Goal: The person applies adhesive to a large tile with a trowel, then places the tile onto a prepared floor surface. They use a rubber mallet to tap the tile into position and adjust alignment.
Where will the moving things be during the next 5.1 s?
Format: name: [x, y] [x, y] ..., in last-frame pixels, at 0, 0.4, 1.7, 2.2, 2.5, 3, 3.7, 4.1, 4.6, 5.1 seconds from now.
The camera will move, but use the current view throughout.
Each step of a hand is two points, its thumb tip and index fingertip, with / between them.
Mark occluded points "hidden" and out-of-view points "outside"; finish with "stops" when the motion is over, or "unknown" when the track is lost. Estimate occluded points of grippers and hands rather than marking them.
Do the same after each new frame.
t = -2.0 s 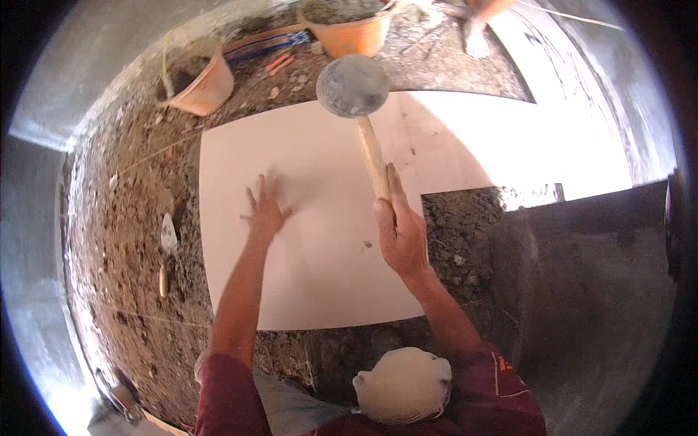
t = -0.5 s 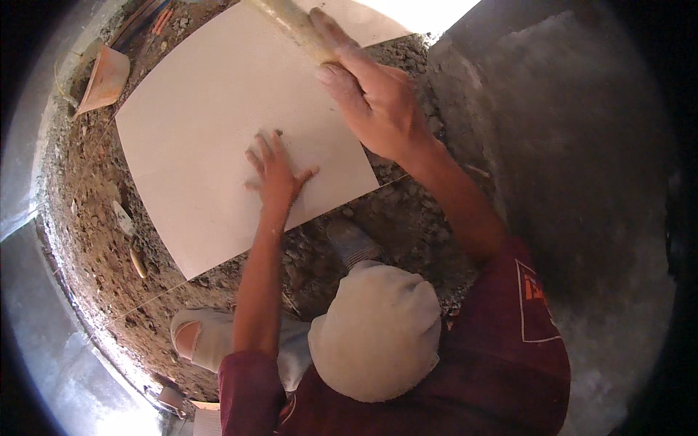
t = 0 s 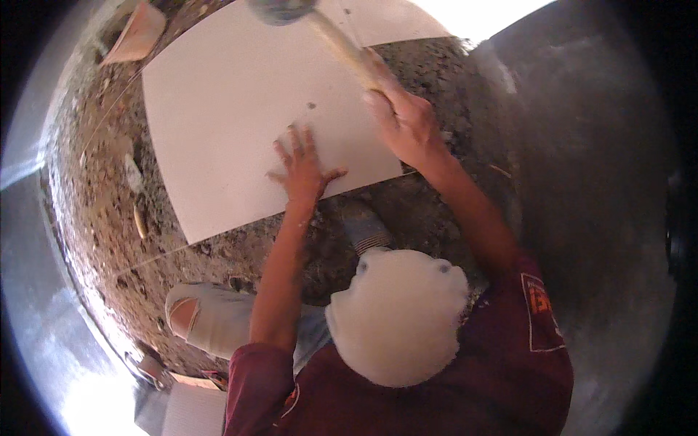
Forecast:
rubber mallet with wooden handle: [311, 22] [355, 51] [468, 149] [404, 76] [343, 80] [309, 55] [266, 19] [219, 3] outside outside
left hand: [345, 175]/[307, 128] [212, 177]/[206, 165] [321, 207]/[327, 194] [240, 211]/[233, 183] [318, 205]/[308, 171] [322, 197]/[313, 163] [312, 164]/[273, 137] [287, 144]/[250, 111] unknown
right hand: [374, 106]/[375, 66] [383, 135]/[388, 116] [440, 220]/[447, 213] [406, 161]/[423, 127] [382, 142]/[388, 104] [361, 111]/[363, 91] [328, 93]/[318, 66] [288, 67]/[288, 30] [277, 50]/[280, 21] [274, 52]/[273, 23]

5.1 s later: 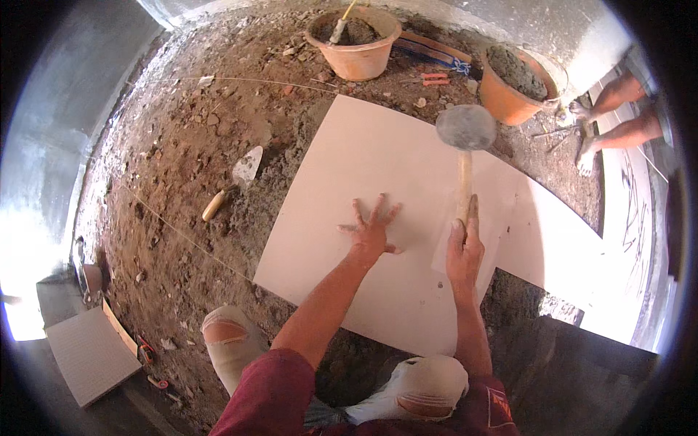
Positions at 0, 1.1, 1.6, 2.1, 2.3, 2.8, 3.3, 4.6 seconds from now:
rubber mallet with wooden handle: [466, 153] [522, 224] [498, 292] [415, 389] [417, 382] [419, 375] [478, 251] [486, 222]
left hand: [397, 255]/[398, 205] [420, 292]/[431, 242] [398, 340]/[417, 309] [387, 338]/[403, 325] [388, 336]/[403, 323] [384, 335]/[399, 323] [379, 335]/[395, 328] [444, 241]/[435, 212]
right hand: [455, 232]/[472, 209] [493, 283]/[517, 266] [473, 355]/[494, 337] [440, 419]/[441, 406] [437, 415]/[438, 402] [431, 411]/[440, 393] [464, 298]/[480, 278] [481, 275]/[495, 256]

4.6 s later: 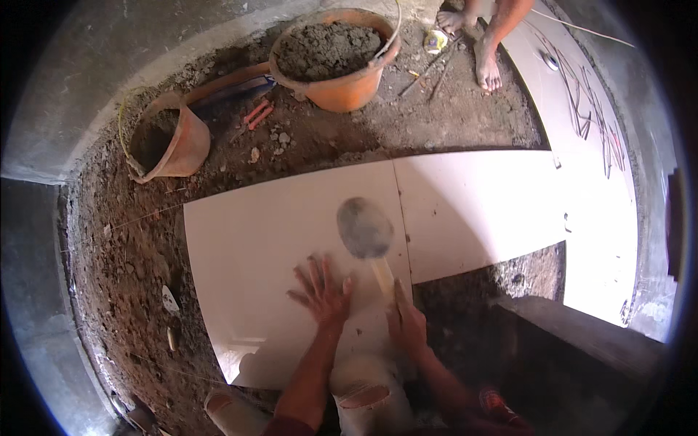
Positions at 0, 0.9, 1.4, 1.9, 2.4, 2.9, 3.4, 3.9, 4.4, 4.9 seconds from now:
rubber mallet with wooden handle: [373, 249] [298, 278] outside outside [69, 380] hidden [41, 331] [43, 282] [63, 176] [98, 111]
pointed trowel with wooden handle: [170, 313] [170, 313] [170, 313] [170, 313] [170, 313] [170, 313] [170, 313] [170, 313] [185, 315] [156, 300]
pale orange bucket with a little mortar: [169, 140] [169, 140] [169, 140] [169, 140] [182, 131] [113, 142] [82, 178] [83, 187] stops
left hand: [349, 278]/[324, 257] [301, 301]/[319, 277] outside outside [78, 388]/[83, 396] [53, 346]/[57, 354] [48, 332]/[50, 337] [40, 293]/[39, 294] [51, 188]/[50, 186] [72, 123]/[75, 114]
right hand: [392, 307]/[399, 281] [339, 343]/[339, 317] outside [162, 405]/[188, 399] [181, 99]/[204, 105] [92, 133]/[95, 144] [53, 170]/[58, 174] [102, 242]/[111, 240] [180, 329]/[191, 339] [133, 297]/[146, 310]

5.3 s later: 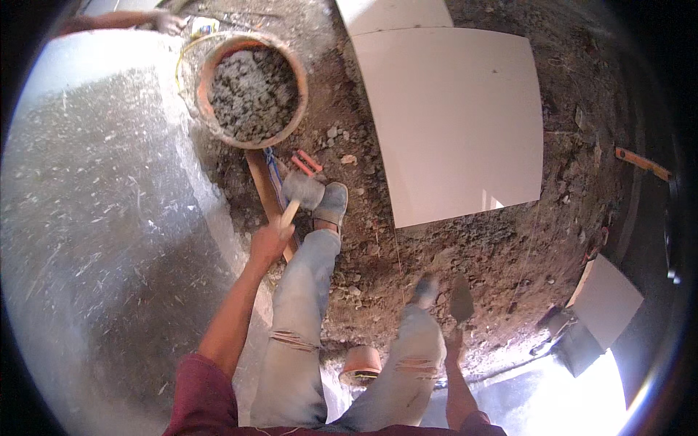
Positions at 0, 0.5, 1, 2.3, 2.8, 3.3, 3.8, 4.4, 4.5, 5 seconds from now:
rubber mallet with wooden handle: [296, 203] [295, 182] [284, 184] hidden [303, 176] [285, 180] [284, 178] [287, 180] [288, 180] [325, 169]
pointed trowel with wooden handle: [460, 307] [362, 208] [358, 68] [385, 83] [460, 247] [444, 265] [399, 198] [368, 73] [373, 93] [405, 257]
left hand: [292, 231]/[279, 227] [289, 201]/[281, 191] [320, 168]/[318, 160] [328, 98]/[326, 84] [322, 115]/[318, 114] [285, 185]/[277, 176] [286, 185]/[277, 176] [289, 185]/[280, 178] [290, 185]/[280, 179] [323, 182]/[317, 173]
right hand: [443, 334]/[454, 323] [378, 247]/[385, 230] [370, 82]/[382, 85] [406, 96]/[416, 98] [420, 244]/[426, 242] [407, 269]/[412, 269] [402, 218]/[411, 210] [384, 75]/[389, 77] [397, 100]/[402, 99] [414, 284]/[423, 274]

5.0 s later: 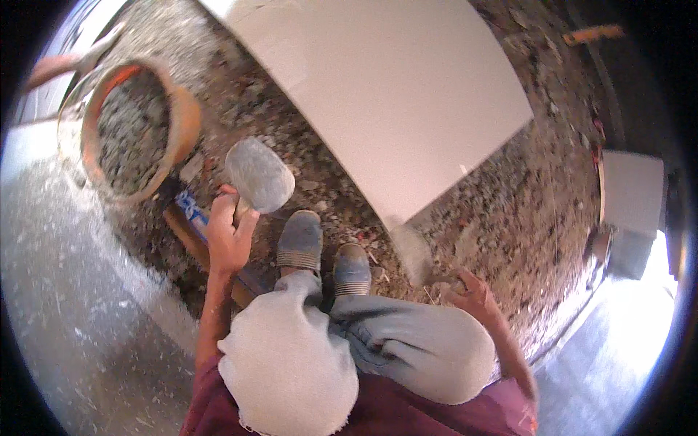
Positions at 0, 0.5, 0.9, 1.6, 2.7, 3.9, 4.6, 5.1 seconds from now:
rubber mallet with wooden handle: [251, 191] [466, 140] [522, 53] [510, 34] [520, 22] [384, 39] [543, 104] [451, 86]
pointed trowel with wooden handle: [420, 265] [471, 263] stops
left hand: [256, 210]/[246, 201] [474, 154]/[470, 151] [410, 88]/[410, 59] [417, 87]/[411, 62] [416, 87]/[411, 62] [339, 119]/[303, 66] [338, 131]/[335, 72] [339, 136]/[333, 73]
right hand: [448, 293]/[453, 275] [436, 224]/[443, 215] [523, 66]/[515, 65] [526, 37]/[523, 36] [521, 27]/[521, 25] [408, 105]/[420, 73] [472, 160]/[501, 136] [438, 154]/[462, 121]

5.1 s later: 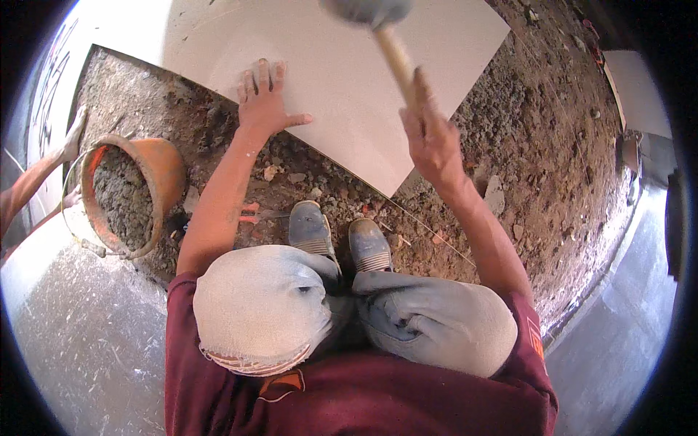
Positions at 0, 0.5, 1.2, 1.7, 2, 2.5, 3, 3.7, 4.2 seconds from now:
rubber mallet with wooden handle: [382, 31] hidden outside hidden outside outside outside outside hidden
left hand: [310, 120]/[280, 65] [253, 49]/[211, 30] [252, 47]/[208, 29] unknown

